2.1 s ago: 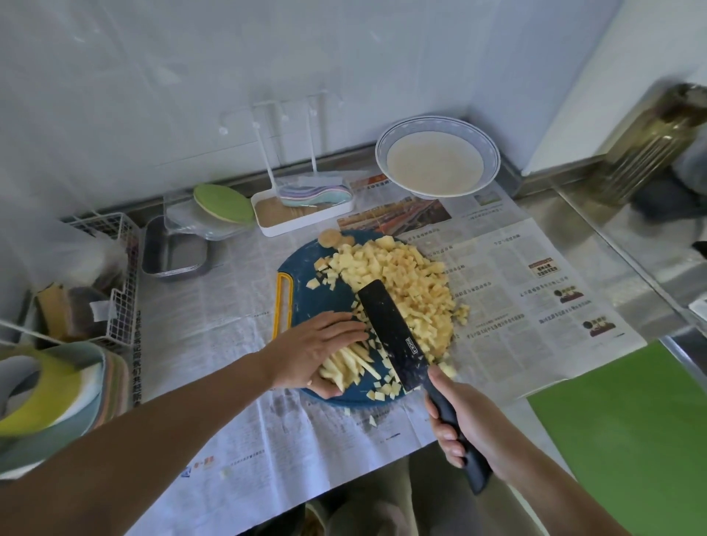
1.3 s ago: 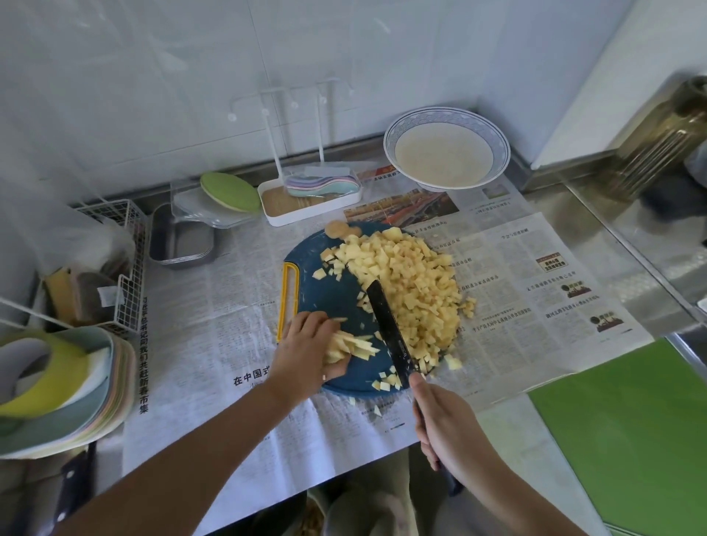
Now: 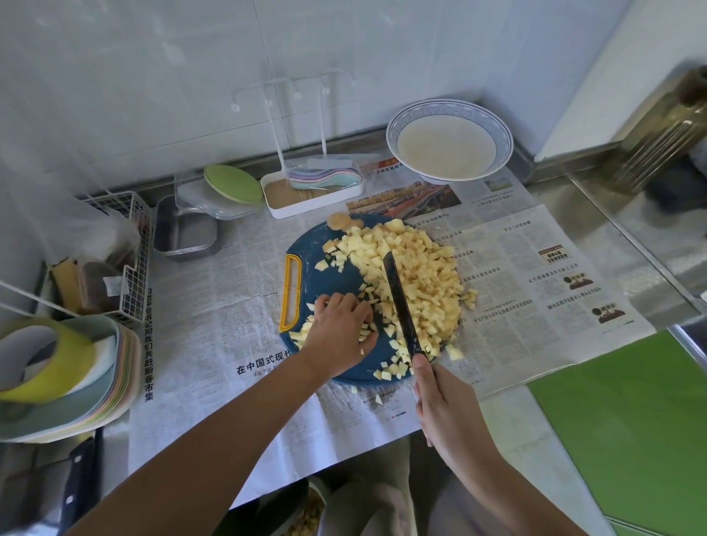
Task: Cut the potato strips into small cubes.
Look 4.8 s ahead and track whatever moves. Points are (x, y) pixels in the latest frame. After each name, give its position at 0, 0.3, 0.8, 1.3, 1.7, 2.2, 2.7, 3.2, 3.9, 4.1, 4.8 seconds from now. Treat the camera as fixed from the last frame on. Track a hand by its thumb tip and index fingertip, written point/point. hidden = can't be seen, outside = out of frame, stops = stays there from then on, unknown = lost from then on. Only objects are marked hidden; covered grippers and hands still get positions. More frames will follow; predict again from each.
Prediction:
black kitchen knife: (404, 315) (402, 316) (366, 349) (356, 326) (366, 315) (365, 320) (359, 319) (355, 343) (361, 308) (357, 314) (345, 347)
left hand: (378, 326)/(370, 315) (358, 318)/(353, 309) (342, 369)/(330, 292) (367, 354)/(335, 306) (349, 333)/(344, 312) (358, 355)/(330, 303) (343, 336)/(329, 313) (337, 334)/(325, 320) (338, 332)/(329, 314) (332, 331)/(322, 312) (322, 332)/(318, 329)
right hand: (413, 356)/(420, 399) (412, 359)/(416, 399) (379, 381)/(377, 418) (365, 363)/(367, 389) (371, 346)/(377, 384) (371, 349)/(375, 374) (368, 352)/(373, 376) (373, 367)/(375, 395) (371, 334)/(372, 372) (369, 346)/(375, 383) (355, 370)/(359, 395)

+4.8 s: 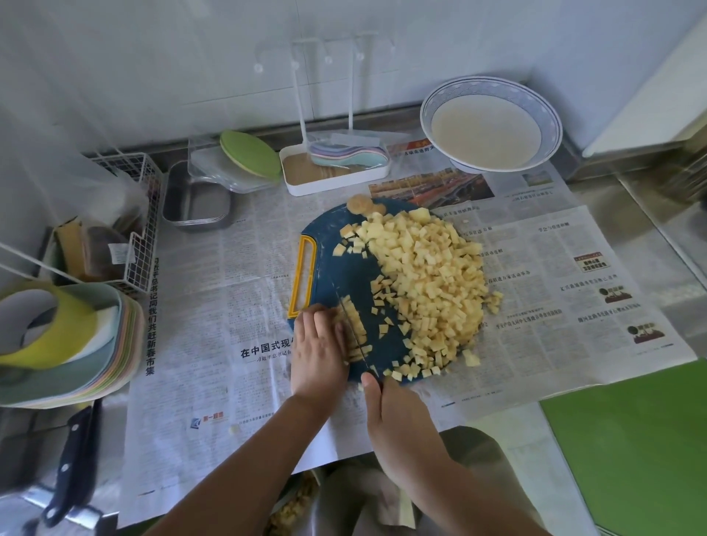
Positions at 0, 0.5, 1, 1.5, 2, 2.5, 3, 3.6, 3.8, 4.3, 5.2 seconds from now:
black kitchen knife: (357, 343) (365, 309) (366, 323) (368, 338) (358, 339) (346, 353) (342, 343) (359, 320) (351, 326) (352, 335) (368, 337)
bunch of potato strips: (345, 330) (341, 331) (338, 332) (339, 332) (332, 336) (335, 333) (337, 331) (335, 333) (334, 336) stops
left hand: (333, 323)/(329, 318) (334, 321)/(331, 318) (337, 325)/(329, 312) (362, 342)/(326, 302) (347, 357)/(308, 301) (344, 350)/(320, 308) (341, 347)/(321, 318) (346, 347)/(326, 309) (351, 349)/(326, 313) (355, 361)/(323, 310) (356, 364)/(321, 306)
right hand: (366, 369)/(367, 395) (375, 343)/(374, 384) (382, 373)/(386, 400) (386, 384)/(385, 401) (363, 376)/(361, 402) (359, 385)/(361, 414) (351, 371)/(358, 389) (372, 355)/(371, 397) (361, 364)/(351, 384) (363, 370)/(362, 386) (379, 374)/(379, 408)

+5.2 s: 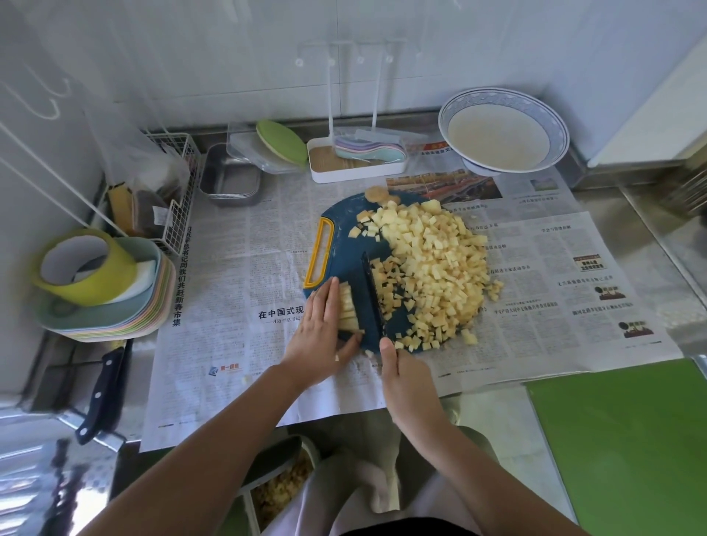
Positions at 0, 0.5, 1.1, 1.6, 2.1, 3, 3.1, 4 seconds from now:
black kitchen knife: (376, 306) (355, 304) (346, 310) (343, 291) (365, 290) (362, 277) (367, 278) (364, 286)
left hand: (362, 330)/(335, 277) (352, 324)/(328, 284) (344, 326)/(329, 287) (347, 318)/(330, 277) (329, 331)/(333, 295) (347, 318)/(343, 287) (351, 317)/(344, 285) (329, 318)/(323, 296)
right hand: (384, 339)/(381, 370) (362, 346)/(362, 378) (352, 343)/(353, 356) (355, 319)/(361, 340) (375, 324)/(375, 357) (367, 304)/(367, 342) (378, 304)/(379, 346) (378, 320)/(385, 363)

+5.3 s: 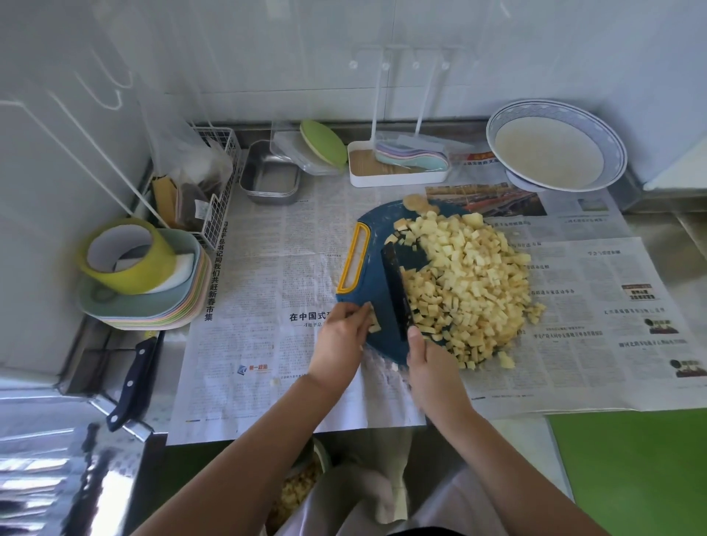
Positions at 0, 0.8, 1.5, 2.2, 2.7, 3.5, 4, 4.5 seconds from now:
black kitchen knife: (399, 296) (368, 309) (467, 297) (549, 252) (548, 246) stops
round potato slice: (415, 202) (415, 202) (415, 202) (415, 202) (415, 202) (428, 200) stops
left hand: (366, 326)/(368, 314) (359, 323)/(360, 320) (402, 307)/(441, 249) (410, 301)/(418, 243) (419, 282)/(416, 273) (370, 309)/(340, 307) (398, 231)/(393, 213) (407, 217)/(406, 227)
right hand: (409, 327)/(411, 372) (380, 339)/(383, 361) (471, 310)/(487, 314) (586, 274)/(610, 281) (566, 273)/(581, 265) (531, 262)/(519, 250) (500, 202)/(479, 190) (432, 206)/(403, 199)

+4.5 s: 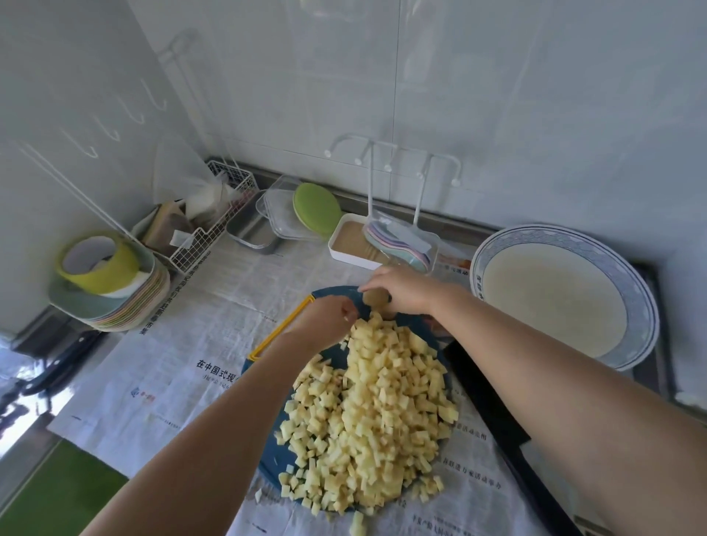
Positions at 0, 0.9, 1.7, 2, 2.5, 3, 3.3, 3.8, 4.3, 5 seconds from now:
black kitchen knife: (494, 406) (494, 406) (488, 399) (486, 396) (523, 412) (279, 426) (268, 421) (333, 389) (314, 392) (290, 415)
pile of diced potato: (372, 414) (372, 414) (372, 414) (372, 414) (372, 414) (372, 414) (364, 416) (378, 413) (358, 417) (358, 417)
round potato slice: (377, 297) (379, 294) (388, 337) (362, 355) (275, 342) (240, 331) (245, 350) (268, 375) (271, 362) (255, 403)
small oval potato slice: (387, 311) hidden (399, 330) (378, 346) (293, 326) (255, 318) (264, 335) (286, 362) (299, 351) (299, 344)
left hand: (350, 309)/(354, 318) (338, 306)/(348, 307) (385, 322)/(390, 335) (351, 339)/(361, 347) (270, 328)/(281, 335) (233, 322)/(244, 324) (241, 337)/(251, 341) (267, 373)/(270, 362) (281, 356)/(284, 353) (247, 394)/(239, 395)
right hand: (384, 307)/(360, 288) (378, 298)/(372, 287) (356, 359)/(377, 306) (488, 421)/(506, 407) (532, 470)/(552, 472) (266, 479)/(257, 528) (255, 464)/(246, 509) (323, 426)/(309, 473) (296, 432)/(288, 485) (270, 463)/(259, 506)

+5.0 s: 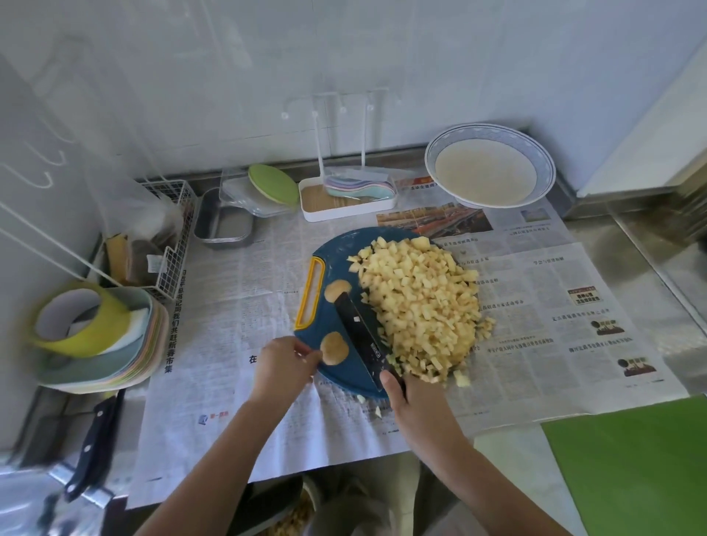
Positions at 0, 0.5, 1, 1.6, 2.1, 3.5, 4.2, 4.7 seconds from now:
black kitchen knife: (365, 343) (352, 345) (341, 352) (348, 346) (344, 353) (341, 336) (330, 341) (335, 348)
left hand: (317, 352)/(311, 357) (333, 367)/(334, 345) (328, 367)/(324, 362) (333, 360)/(332, 354) (331, 359)/(328, 362) (329, 360)/(326, 362) (325, 360)/(325, 364) (325, 366)/(323, 367)
right hand: (383, 371)/(395, 404) (370, 374)/(386, 394) (354, 382)/(369, 393) (364, 377)/(377, 397) (358, 383)/(372, 397) (358, 369)/(369, 396) (351, 365)/(365, 386) (359, 376)/(373, 402)

